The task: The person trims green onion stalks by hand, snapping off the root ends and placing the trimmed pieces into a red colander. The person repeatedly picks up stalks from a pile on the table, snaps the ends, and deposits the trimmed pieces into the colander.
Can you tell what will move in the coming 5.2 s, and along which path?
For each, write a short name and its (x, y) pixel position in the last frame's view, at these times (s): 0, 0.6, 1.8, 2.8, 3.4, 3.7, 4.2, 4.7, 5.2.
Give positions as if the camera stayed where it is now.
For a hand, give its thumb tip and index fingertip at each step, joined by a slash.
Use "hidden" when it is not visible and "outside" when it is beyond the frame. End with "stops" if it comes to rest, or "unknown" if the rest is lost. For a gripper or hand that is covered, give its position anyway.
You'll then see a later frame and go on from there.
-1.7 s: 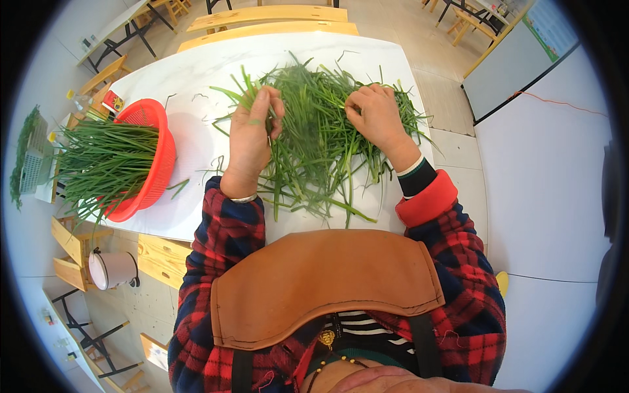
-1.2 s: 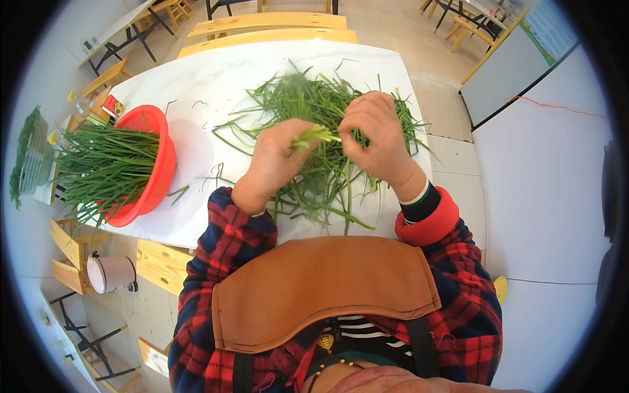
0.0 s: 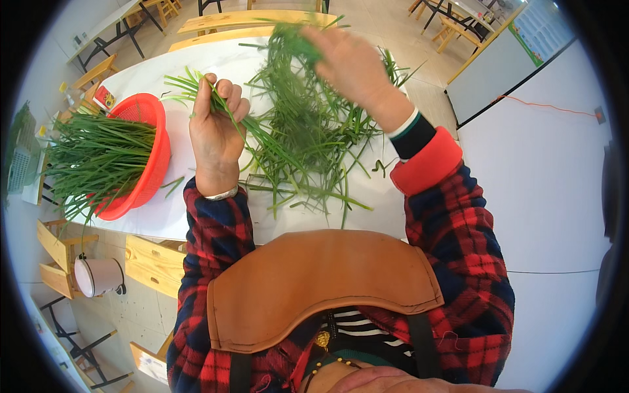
bunch of green onion stalks: (239, 118) (244, 134) (273, 131) (264, 131) (256, 119) (266, 124) (201, 127) (215, 129) (242, 137)
left hand: (200, 83)/(210, 81) (220, 88)/(232, 89) (284, 104)/(296, 106) (269, 100)/(280, 108) (272, 102)/(273, 97) (287, 108)/(285, 99) (164, 96)/(170, 90) (170, 97)/(177, 96) (216, 92)/(226, 92)
right hand: (320, 75)/(309, 49) (341, 88)/(335, 78) (336, 87)/(337, 86) (339, 81)/(326, 74) (310, 97)/(308, 90) (295, 114)/(292, 99) (311, 102)/(308, 97) (360, 80)/(352, 82) (383, 103)/(377, 99)

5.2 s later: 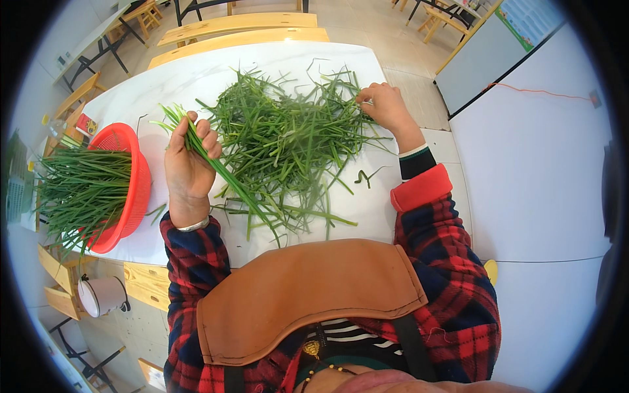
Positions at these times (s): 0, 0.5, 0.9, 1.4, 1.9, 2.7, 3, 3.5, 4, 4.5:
bunch of green onion stalks: (214, 162) (224, 170) (227, 170) (226, 163) (233, 143) (230, 153) (233, 161) (216, 157) (216, 156) (204, 151)
left hand: (183, 118)/(193, 117) (197, 119)/(209, 115) (202, 119)/(215, 116) (225, 119)/(229, 117) (255, 123)/(254, 117) (223, 114)/(226, 108) (219, 114)/(222, 107) (178, 113)/(180, 104) (180, 115)/(184, 103) (152, 122)/(154, 116)
right hand: (366, 105)/(359, 101) (364, 107)/(356, 104) (372, 95)/(370, 92) (334, 67)/(325, 61) (239, 104)/(229, 102) (341, 52)/(336, 42) (304, 94)/(292, 92) (292, 109)/(296, 121) (274, 128)/(274, 136) (298, 101)/(293, 108)

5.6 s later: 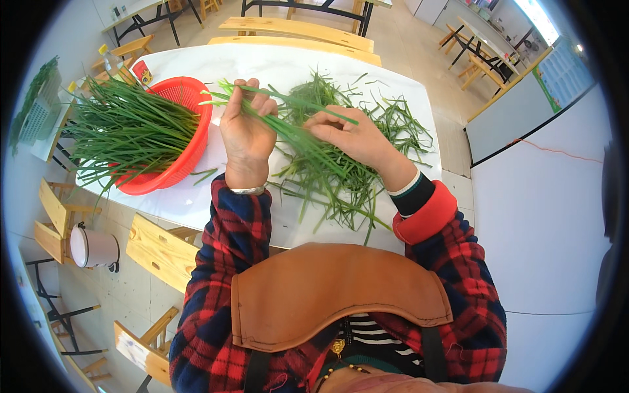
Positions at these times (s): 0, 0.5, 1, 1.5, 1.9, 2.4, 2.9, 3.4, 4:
bunch of green onion stalks: (277, 125) (279, 130) (289, 133) (295, 131) (301, 131) (288, 130) (280, 129) (276, 130) (266, 138)
left hand: (235, 87)/(238, 84) (248, 89)/(252, 86) (269, 93)/(278, 92) (279, 98)/(290, 98) (284, 94)/(291, 102) (257, 89)/(262, 92) (240, 88)/(245, 89) (237, 90)/(241, 94) (218, 97)/(223, 100)
right hand: (313, 130)/(307, 128) (329, 127)/(330, 123) (355, 99)/(348, 105) (333, 130)/(328, 121) (336, 127)/(339, 126) (370, 109)/(364, 123) (333, 143)/(321, 160) (343, 155)/(346, 161) (344, 176)/(346, 190)

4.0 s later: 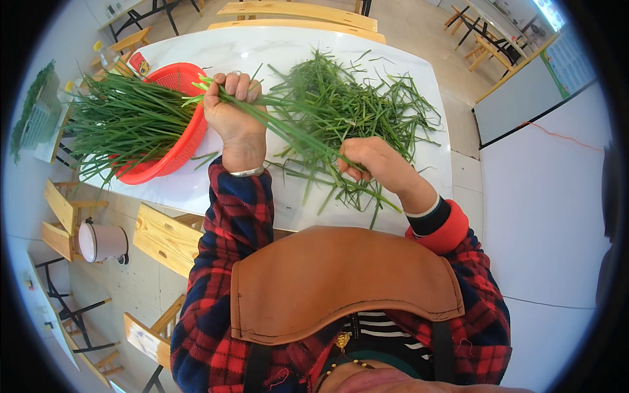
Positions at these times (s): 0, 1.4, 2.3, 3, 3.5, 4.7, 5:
bunch of green onion stalks: (265, 118) (285, 105) (124, 107) hidden hidden hidden hidden
pile of loose green onion stalks: (346, 116) (346, 116) (346, 116) (346, 116) (346, 116) (358, 121) (362, 108)
left hand: (214, 79)/(219, 81) (250, 65)/(260, 76) (154, 95)/(157, 91) (450, 198)/(456, 175) (424, 227)/(438, 205) (332, 133)/(351, 98) (323, 90)/(336, 73)
right hand: (348, 154)/(351, 169) (496, 149)/(480, 144) (413, 127)/(408, 119) (415, 125)/(417, 108) (415, 129)/(412, 118) (383, 142)/(387, 124) (409, 120)/(411, 111)

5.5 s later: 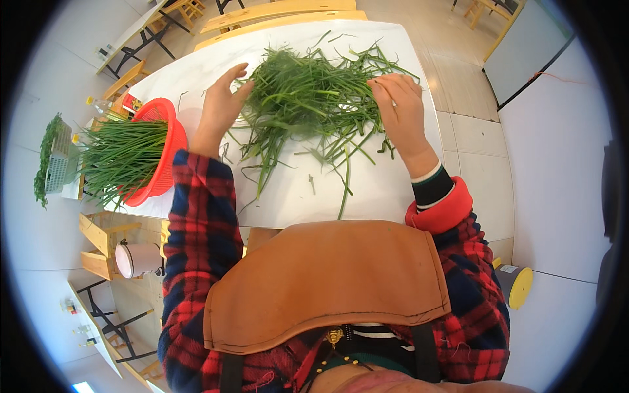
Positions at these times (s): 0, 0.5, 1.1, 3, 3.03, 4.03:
single green onion stalk: hidden (318, 95) (313, 87) (270, 85) (275, 89) (260, 127)
left hand: (251, 83)/(245, 65) (252, 74)/(253, 68) (252, 81)/(253, 75) (285, 97)/(285, 88) (288, 100)/(289, 92) (237, 85)/(248, 81)
right hand: (375, 93)/(371, 82) (346, 108)/(343, 96) (341, 85)/(341, 84) (280, 74)/(275, 69) (281, 74)/(276, 70) (403, 110)/(404, 109)

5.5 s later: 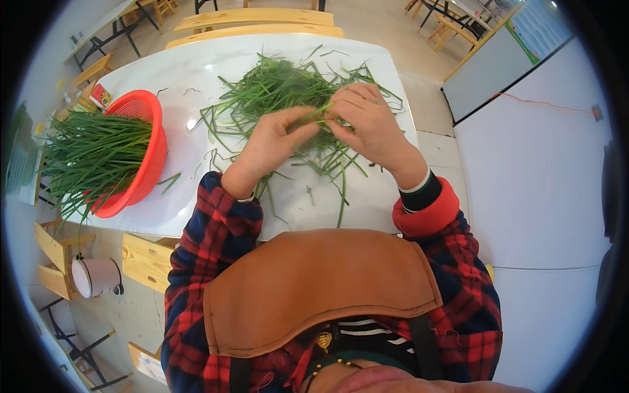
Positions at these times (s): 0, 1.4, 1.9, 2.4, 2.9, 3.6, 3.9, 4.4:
single green onion stalk: (295, 126) (281, 131) (279, 139) (274, 135) (259, 129) (229, 119) (194, 123) (204, 127)
single green onion stalk: hidden (392, 86) (321, 117) hidden hidden hidden hidden hidden
left hand: (311, 122)/(315, 114) (297, 107)/(306, 110) (303, 107)/(310, 107) (286, 98)/(292, 97) (262, 89)/(271, 87) (233, 95)/(243, 92) (176, 92)/(192, 86) (185, 89)/(201, 85)
right hand: (337, 119)/(340, 115) (418, 92)/(416, 90) (338, 106)/(335, 101) (346, 89)/(346, 87) (355, 141)/(362, 144) (307, 107)/(297, 85) (317, 129)/(314, 115) (260, 97)/(259, 92)

